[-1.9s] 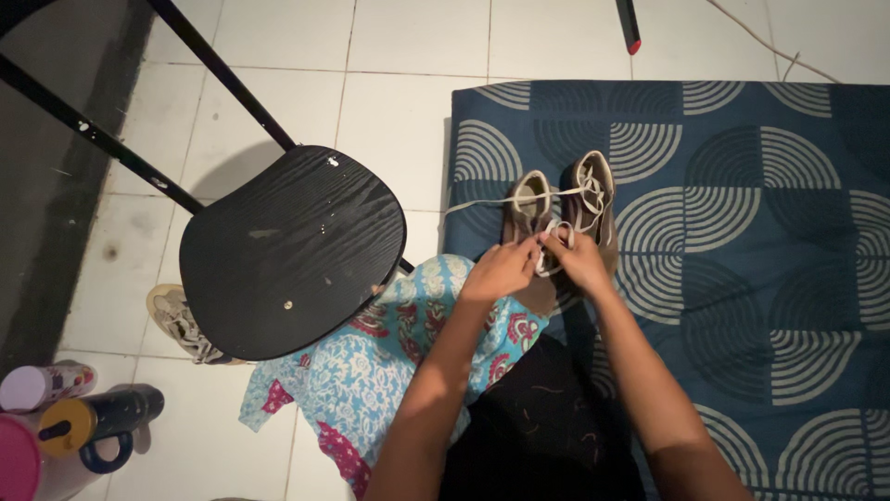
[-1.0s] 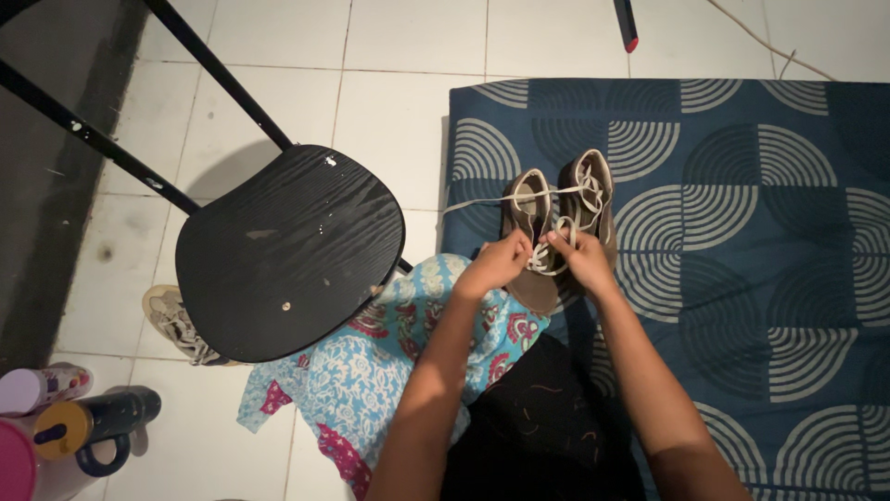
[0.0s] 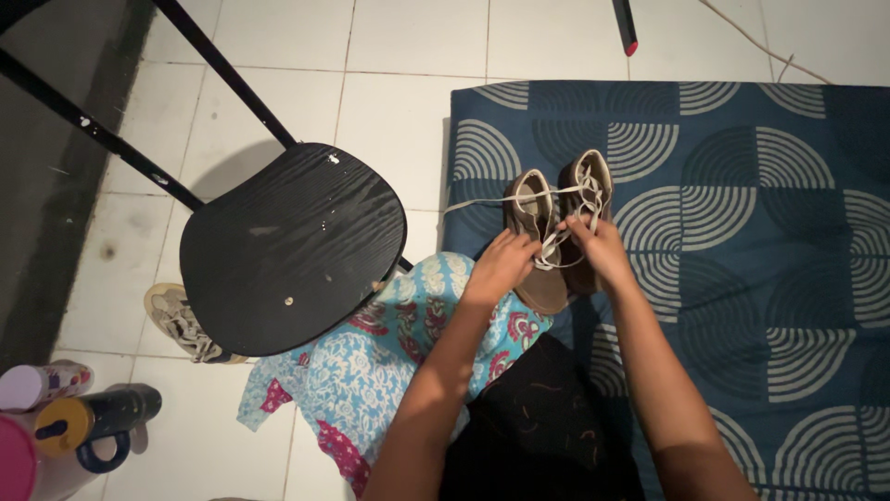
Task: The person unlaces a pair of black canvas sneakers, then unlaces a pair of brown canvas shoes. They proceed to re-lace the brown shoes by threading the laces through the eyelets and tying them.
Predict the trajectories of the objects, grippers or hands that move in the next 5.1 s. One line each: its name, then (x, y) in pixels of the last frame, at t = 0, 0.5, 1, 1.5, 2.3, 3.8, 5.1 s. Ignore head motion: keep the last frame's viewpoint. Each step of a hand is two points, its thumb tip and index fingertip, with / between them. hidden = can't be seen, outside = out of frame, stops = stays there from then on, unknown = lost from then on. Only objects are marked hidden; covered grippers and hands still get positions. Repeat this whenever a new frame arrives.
white shoelace: (553, 241) (547, 240) (547, 243) (550, 242) (547, 230) (537, 227) (531, 246)
left hand: (532, 262)/(536, 254) (531, 259)/(530, 245) (531, 258)/(530, 257) (538, 257)/(524, 256) (526, 268)/(530, 246) (565, 261)/(575, 247) (549, 279)/(547, 270)
right hand: (570, 219)/(561, 229) (559, 231)/(549, 240) (559, 232)/(551, 241) (560, 232)/(556, 245) (553, 190)/(543, 198) (599, 246)/(589, 249) (585, 237)/(570, 232)

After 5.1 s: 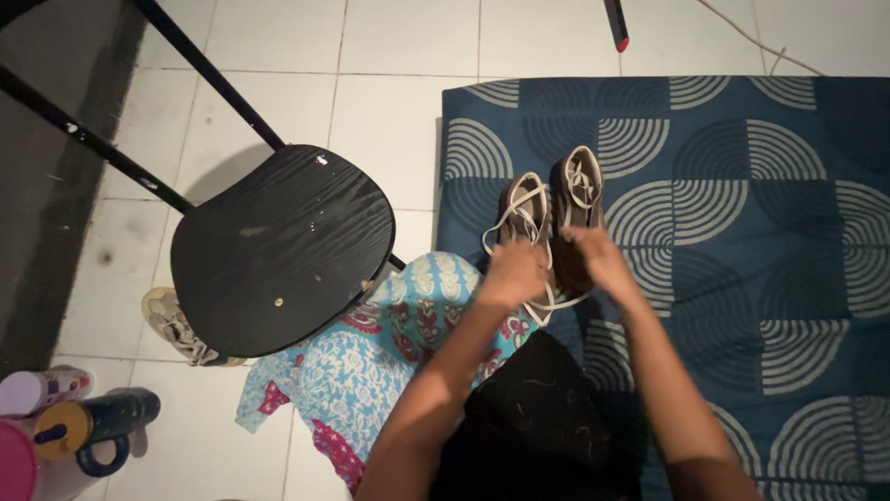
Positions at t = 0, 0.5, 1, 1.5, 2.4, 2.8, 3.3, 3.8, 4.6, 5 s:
white shoelace: (526, 242) (536, 254) (536, 258) (530, 254) (526, 246) (534, 258) (529, 254) stops
left hand: (544, 275)/(542, 267) (534, 254)/(537, 248) (535, 261)/(537, 256) (517, 231)/(516, 231) (485, 203)/(481, 205) (535, 262)/(531, 251) (510, 214)/(512, 215) (516, 232)/(513, 229) (525, 237)/(521, 238) (523, 224)/(517, 222)
right hand: (579, 233)/(565, 228) (553, 253)/(561, 241) (550, 257)/(555, 244) (539, 261)/(559, 256) (548, 261)/(559, 243) (547, 264)/(557, 241) (568, 250)/(562, 242) (564, 255)/(556, 245) (553, 259)/(553, 257) (547, 266)/(551, 257)

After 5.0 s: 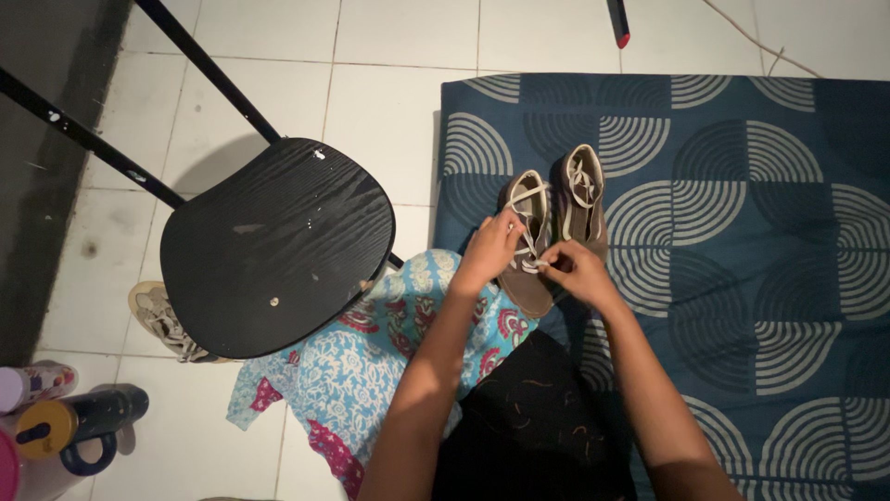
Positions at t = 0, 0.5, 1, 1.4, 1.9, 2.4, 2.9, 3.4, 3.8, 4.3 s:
white shoelace: (530, 252) (529, 252) (529, 250) (532, 255) (527, 253) (532, 245) (532, 243) (532, 237) (534, 235) (524, 225)
left hand: (521, 226)/(516, 223) (519, 223)/(511, 222) (533, 259)/(529, 238) (528, 252)/(527, 248) (522, 237)/(516, 231) (532, 219)/(537, 210) (524, 241)/(525, 223) (528, 208)/(527, 202) (531, 207)/(512, 186) (540, 259)/(533, 245)
right hand: (545, 268)/(548, 259) (542, 259)/(557, 261) (541, 257)/(553, 266) (542, 258)/(551, 269) (548, 258)/(555, 251) (550, 249)/(570, 222) (548, 245)/(562, 228) (545, 248)/(540, 230) (546, 244)/(543, 244) (544, 231)/(539, 227)

